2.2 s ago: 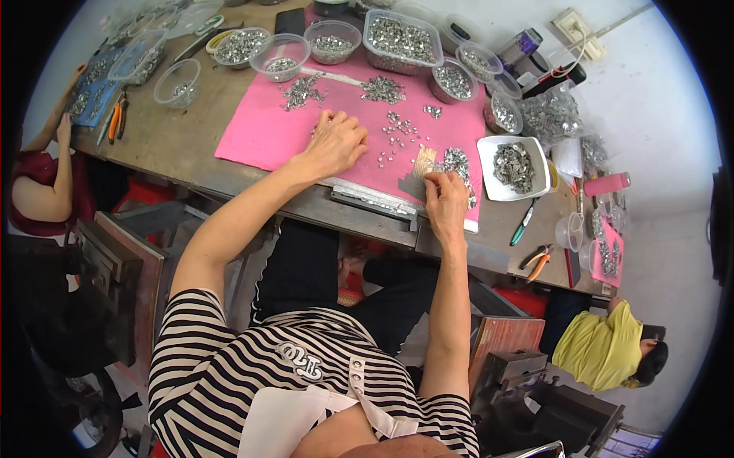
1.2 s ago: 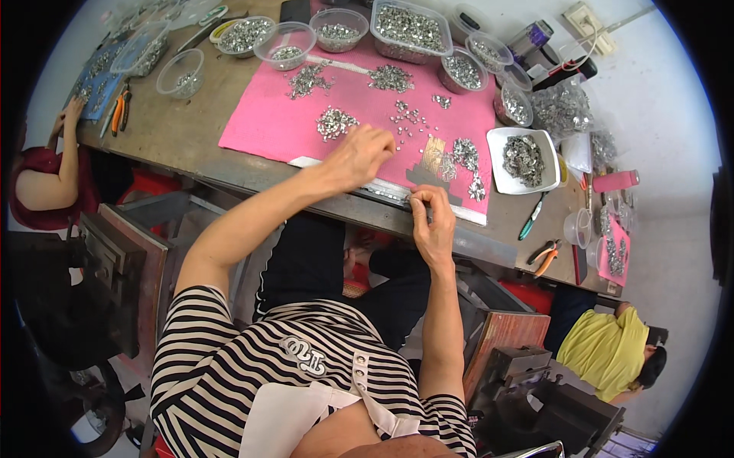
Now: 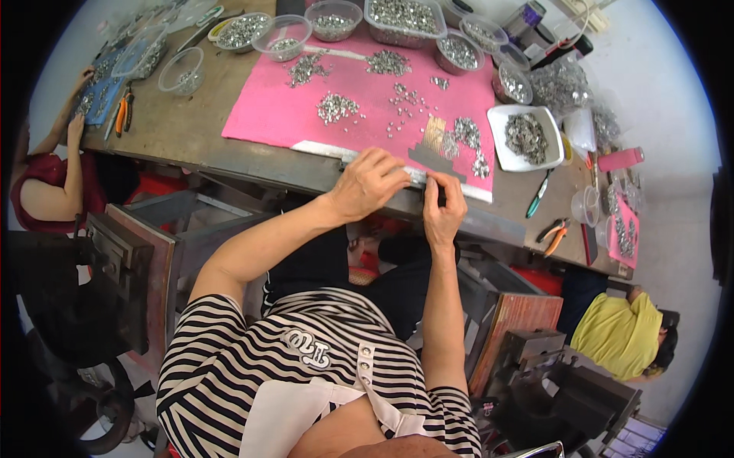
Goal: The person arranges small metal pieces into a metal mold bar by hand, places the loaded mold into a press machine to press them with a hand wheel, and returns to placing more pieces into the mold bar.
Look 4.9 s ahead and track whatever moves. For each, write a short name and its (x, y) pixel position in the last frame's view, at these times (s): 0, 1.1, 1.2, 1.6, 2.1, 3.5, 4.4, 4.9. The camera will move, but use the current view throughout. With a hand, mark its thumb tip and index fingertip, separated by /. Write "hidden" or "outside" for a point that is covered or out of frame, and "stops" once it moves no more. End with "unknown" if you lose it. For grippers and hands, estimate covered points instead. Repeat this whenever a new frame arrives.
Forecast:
hinged metal mold bar: (387, 177) (421, 192) (462, 218) (527, 357) (521, 354) (525, 363) (525, 362) (509, 330)
left hand: (403, 185)/(404, 176) (396, 184)/(403, 164) (439, 204)/(451, 187) (543, 327)/(551, 329) (543, 349)/(548, 343) (508, 377)/(540, 357) (528, 354)/(543, 353) (505, 321)/(518, 312)
right hand: (433, 179)/(432, 175) (451, 236)/(474, 214) (479, 265)/(505, 249) (505, 375)/(518, 384) (515, 450)/outside outside unknown

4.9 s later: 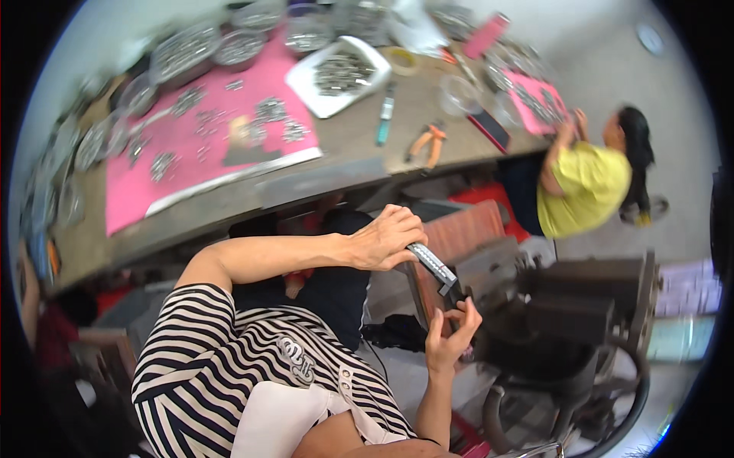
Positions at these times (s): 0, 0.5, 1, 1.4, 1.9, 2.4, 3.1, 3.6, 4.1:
hinged metal mold bar: (432, 266) (258, 203) (233, 189) (233, 190) (218, 192) stops
left hand: (413, 261)/(422, 245) (249, 215)/(240, 198) (226, 191)/(222, 176) (217, 208)/(206, 191) (196, 215)/(192, 206) (221, 202)/(203, 182) (220, 203)/(202, 183) (208, 199)/(202, 184) (206, 197)/(204, 184)
right hand: (438, 312)/(467, 297) (294, 208)/(298, 187) (263, 196)/(262, 162) (259, 191)/(264, 159) (255, 190)/(262, 163) (255, 177)/(248, 172) (303, 146)/(307, 140) (256, 177)/(253, 173) (260, 178)/(258, 173)

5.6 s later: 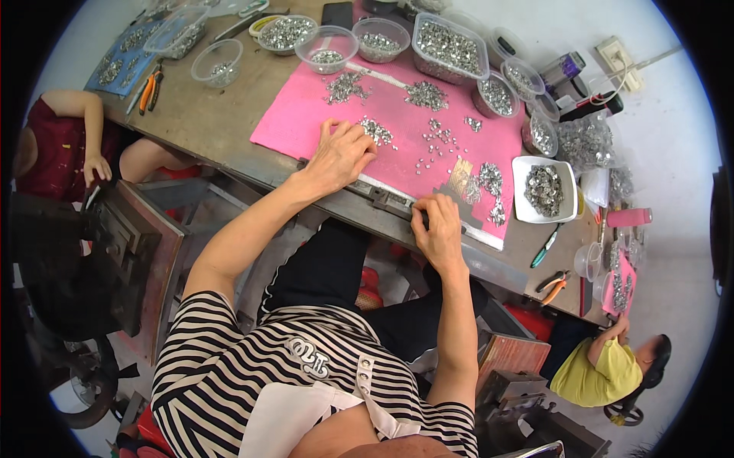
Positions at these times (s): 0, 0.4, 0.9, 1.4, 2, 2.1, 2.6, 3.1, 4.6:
left hand: (371, 158)/(369, 153) (368, 154)/(366, 150) (397, 181)/(398, 175) (411, 209)/(413, 202) (349, 148)/(346, 143) (353, 149)/(349, 143) (351, 146)/(347, 143) (402, 193)/(403, 189) (370, 146)/(373, 143)
right hand: (417, 211)/(421, 207) (407, 159)/(409, 156) (419, 161)/(423, 160) (423, 213)/(429, 209) (405, 156)/(406, 151) (398, 150)/(400, 144) (426, 182)/(429, 179) (434, 215)/(436, 211) (451, 212)/(454, 207)

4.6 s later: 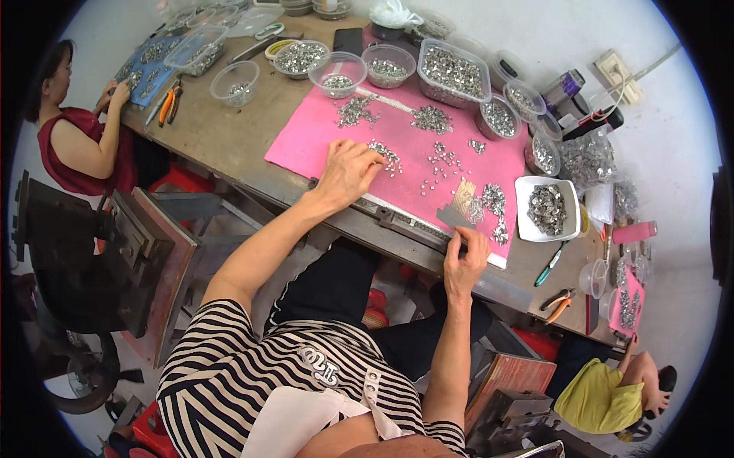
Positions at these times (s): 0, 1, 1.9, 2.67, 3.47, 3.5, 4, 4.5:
left hand: (379, 168)/(382, 165) (418, 218)/(419, 213) (389, 173)/(393, 170) (434, 237)/(435, 230) (428, 211)/(438, 190) (425, 202)/(434, 179) (403, 195)/(414, 178) (413, 194)/(414, 189)
right hand: (456, 233)/(459, 227) (452, 225)/(456, 224) (460, 245)/(463, 238) (459, 244)/(462, 238) (458, 238)/(461, 231) (456, 232)/(459, 223) (443, 210)/(442, 191) (436, 199)/(437, 188)

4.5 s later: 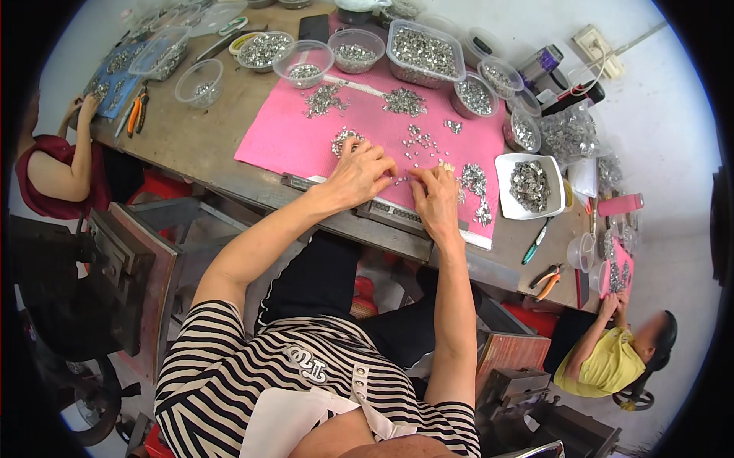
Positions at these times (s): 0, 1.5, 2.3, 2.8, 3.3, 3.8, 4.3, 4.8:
left hand: (389, 179)/(390, 174) (398, 182)/(396, 175) (390, 212)/(391, 205) (391, 210)/(394, 203) (393, 204)/(392, 196) (399, 209)/(395, 199) (397, 169)/(396, 165) (405, 170)/(405, 164)
right hand: (414, 182)/(413, 171) (408, 181)/(407, 175) (408, 211)/(411, 202) (412, 209)/(416, 197) (412, 192)/(416, 191) (415, 208)/(415, 203) (420, 170)/(425, 170) (420, 181)/(426, 181)

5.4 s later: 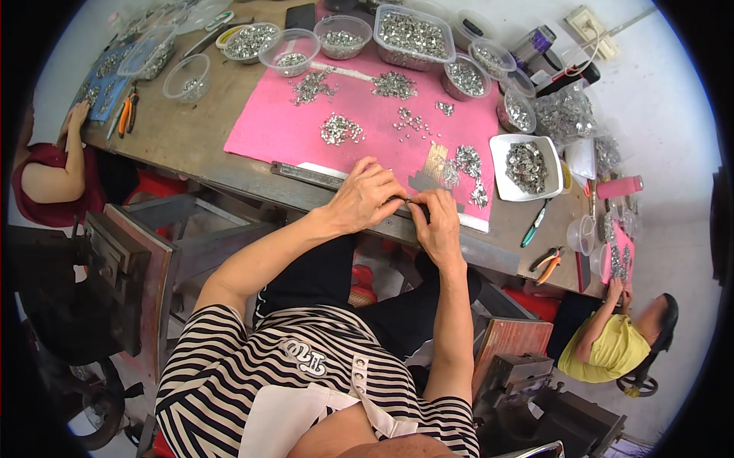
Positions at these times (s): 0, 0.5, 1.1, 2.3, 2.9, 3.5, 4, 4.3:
hinged metal mold bar: (365, 194) (368, 194) (371, 196) (368, 194) (388, 201) (394, 205) (390, 206) (388, 208)
left hand: (396, 203)/(399, 194) (383, 164)/(383, 159) (392, 166)/(389, 161) (325, 179)/(324, 162) (347, 215)/(364, 185) (395, 216)/(406, 199) stops
right hand: (413, 206)/(418, 199) (410, 199)/(418, 192) (432, 140)/(436, 140) (418, 203)/(423, 197) (450, 212)/(453, 209) (436, 233)/(432, 223) (450, 123)/(449, 118) (431, 106)/(436, 108)

